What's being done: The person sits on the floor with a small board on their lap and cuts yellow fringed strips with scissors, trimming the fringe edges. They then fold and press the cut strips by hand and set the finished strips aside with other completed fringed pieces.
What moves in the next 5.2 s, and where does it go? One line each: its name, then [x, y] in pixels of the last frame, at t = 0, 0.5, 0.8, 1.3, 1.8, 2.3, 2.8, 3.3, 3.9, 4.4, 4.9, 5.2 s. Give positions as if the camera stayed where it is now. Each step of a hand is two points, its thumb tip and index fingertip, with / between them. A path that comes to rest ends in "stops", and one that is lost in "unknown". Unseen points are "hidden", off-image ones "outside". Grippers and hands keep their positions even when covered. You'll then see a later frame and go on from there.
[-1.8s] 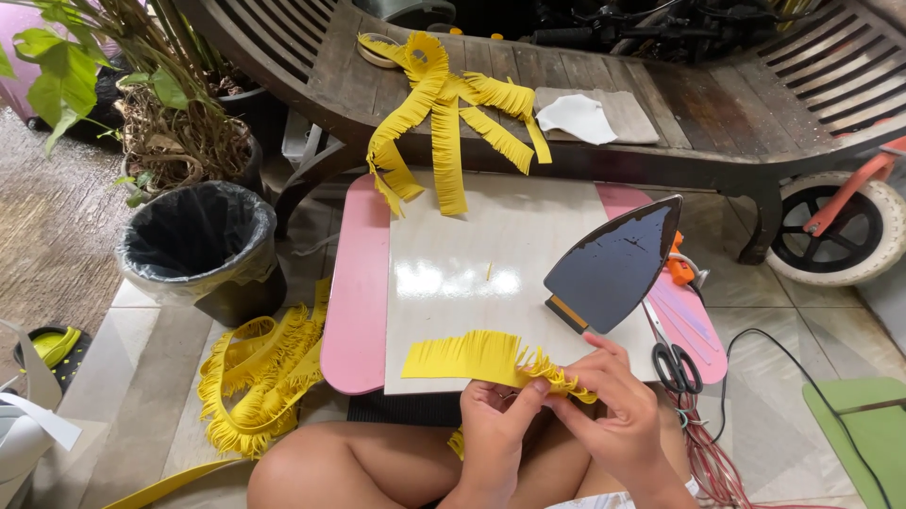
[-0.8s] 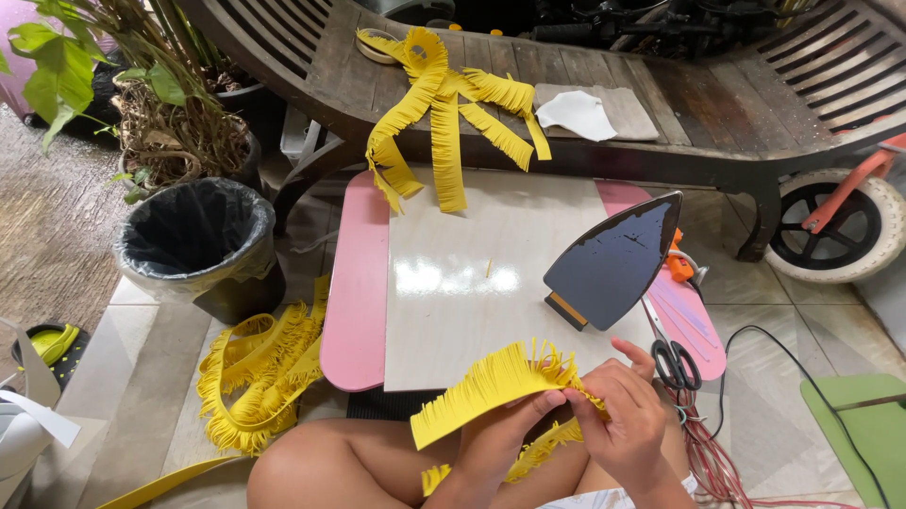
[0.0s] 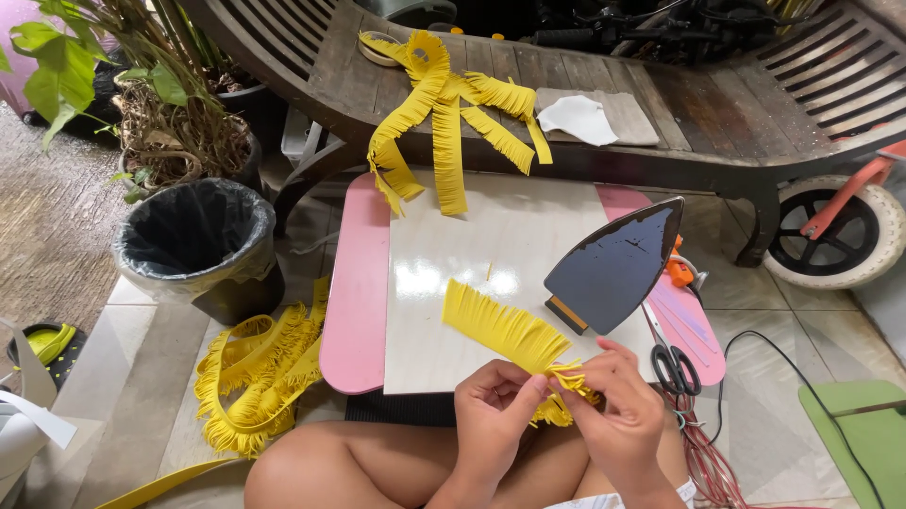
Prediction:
yellow fringed foam strip: [558, 370] [534, 357] [538, 352] [519, 367] [480, 370] [562, 373] [541, 373] [549, 363] [552, 356] [558, 367] [562, 363] [543, 359]
left hand: [541, 384]/[535, 384] [537, 381]/[541, 373] [542, 384]/[545, 367] [499, 347]/[503, 334] [472, 350]/[484, 325] [542, 378]/[541, 376] [544, 379]/[542, 367] [523, 358]/[530, 362] [552, 377]/[550, 367] [529, 361]/[536, 370] [561, 394]/[560, 376] [548, 380]/[547, 376]
right hand: [556, 387]/[561, 384] [557, 394]/[546, 372] [551, 393]/[549, 359] [596, 377]/[575, 349] [519, 454]/[527, 396] [578, 402]/[575, 362] [560, 398]/[556, 389] [619, 366]/[602, 349] [575, 391]/[578, 383] [586, 409]/[584, 397] [578, 385]/[581, 371] [562, 394]/[558, 378]

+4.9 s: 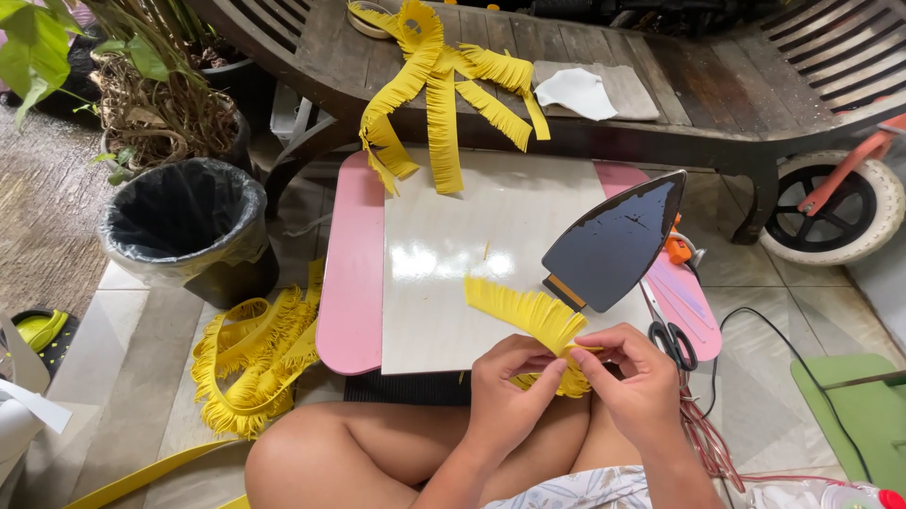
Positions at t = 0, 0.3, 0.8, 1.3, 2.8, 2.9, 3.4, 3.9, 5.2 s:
yellow fringed foam strip: [561, 339] [542, 335] [543, 333] [591, 334] [606, 333] [605, 334] [606, 332] [599, 330] [595, 321]
black-handled scissors: [664, 329] [664, 329] [664, 329] [664, 329] [663, 327] [661, 327] [675, 337] [676, 370] [637, 339]
left hand: [560, 370]/[559, 352] [546, 356]/[546, 353] [544, 354]/[547, 361] [537, 333]/[537, 321] [539, 276]/[528, 280] [538, 277]/[528, 281] [539, 277]/[528, 281] [534, 274]/[524, 280] [524, 278]/[520, 272]
right hand: [577, 361]/[580, 347] [561, 370]/[557, 355] [557, 370]/[558, 361] [603, 368]/[605, 359] [672, 342]/[685, 324] [663, 352]/[676, 332] [689, 361]/[691, 332] [703, 405]/[690, 389] [671, 364]/[658, 351]

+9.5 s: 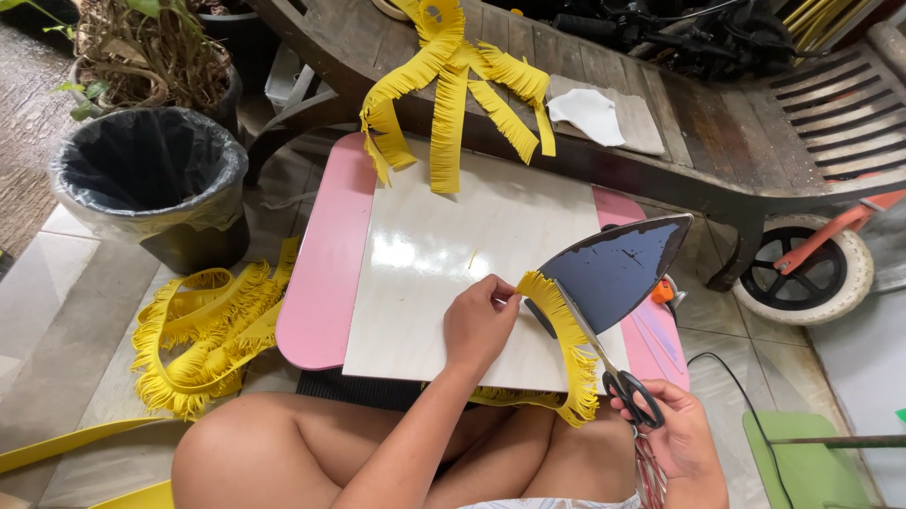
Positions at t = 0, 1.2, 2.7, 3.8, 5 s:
black-handled scissors: [610, 369] [614, 392] [597, 363] [605, 363] [610, 365]
right hand: [641, 397]/[633, 389] [646, 418]/[638, 408] [629, 386]/[620, 375] [637, 386]/[632, 380] [642, 389]/[635, 384]

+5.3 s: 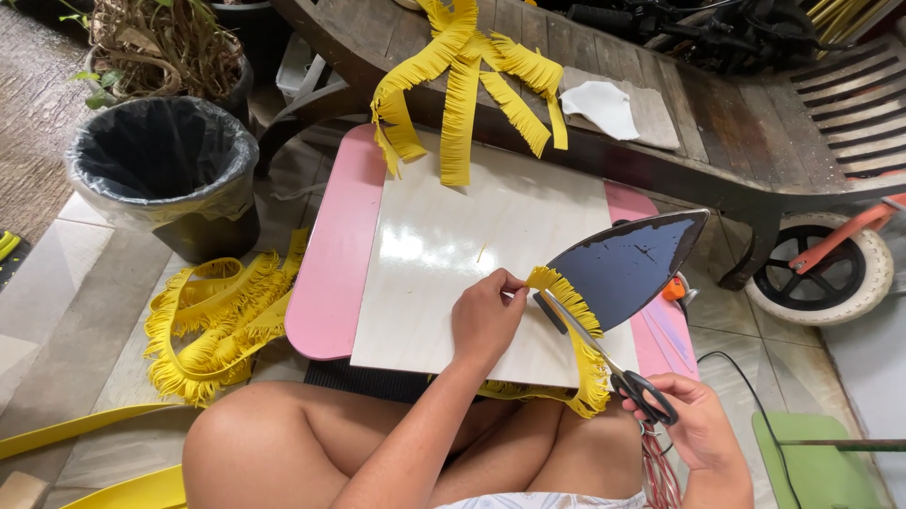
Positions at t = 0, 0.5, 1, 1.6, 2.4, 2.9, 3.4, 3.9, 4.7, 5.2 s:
yellow fringed foam strip: [589, 359] [592, 358] [595, 359] [598, 363] [541, 376] [480, 384] [472, 353] [487, 366] [470, 368] [485, 367]
black-handled scissors: [619, 373] [630, 380] [674, 402] [681, 371] [659, 370] stops
left hand: [519, 292]/[518, 294] [520, 294]/[519, 294] [524, 293]/[523, 294] [531, 297]/[527, 298] [506, 337]/[496, 326] [472, 347]/[451, 340] [461, 338]/[441, 329] [475, 347]/[470, 369] [434, 341]/[446, 356] [469, 340]/[465, 361]
right hand: [653, 395]/[644, 388] [667, 407]/[658, 398] [713, 432]/[705, 428] [684, 396]/[689, 385] [648, 385]/[614, 355] [495, 350]/[475, 368] [492, 355]/[476, 373] [512, 343]/[495, 376] [565, 340]/[509, 334] [500, 345]/[494, 378]

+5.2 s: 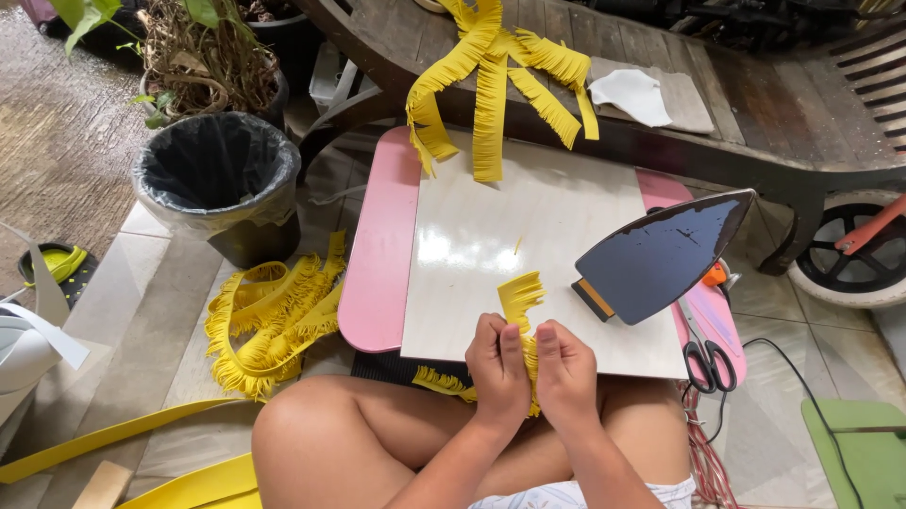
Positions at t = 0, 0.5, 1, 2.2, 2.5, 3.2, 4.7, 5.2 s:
yellow fringed foam strip: [529, 351] [558, 347] [553, 328] [543, 333] [559, 340] [540, 343] [556, 348] [557, 339]
left hand: [513, 325]/[510, 346] [543, 339]/[538, 327] [537, 340]/[533, 326] [535, 353]/[531, 331] [543, 359]/[546, 340] [534, 355]/[538, 339] [550, 361]/[546, 341] [544, 360]/[548, 333]
right hand: [543, 330]/[538, 362] [614, 315]/[564, 308] [555, 344]/[555, 336] [557, 372]/[552, 365] [565, 388]/[573, 348] [559, 374]/[557, 362] [565, 370]/[569, 362] [569, 357]/[578, 356]

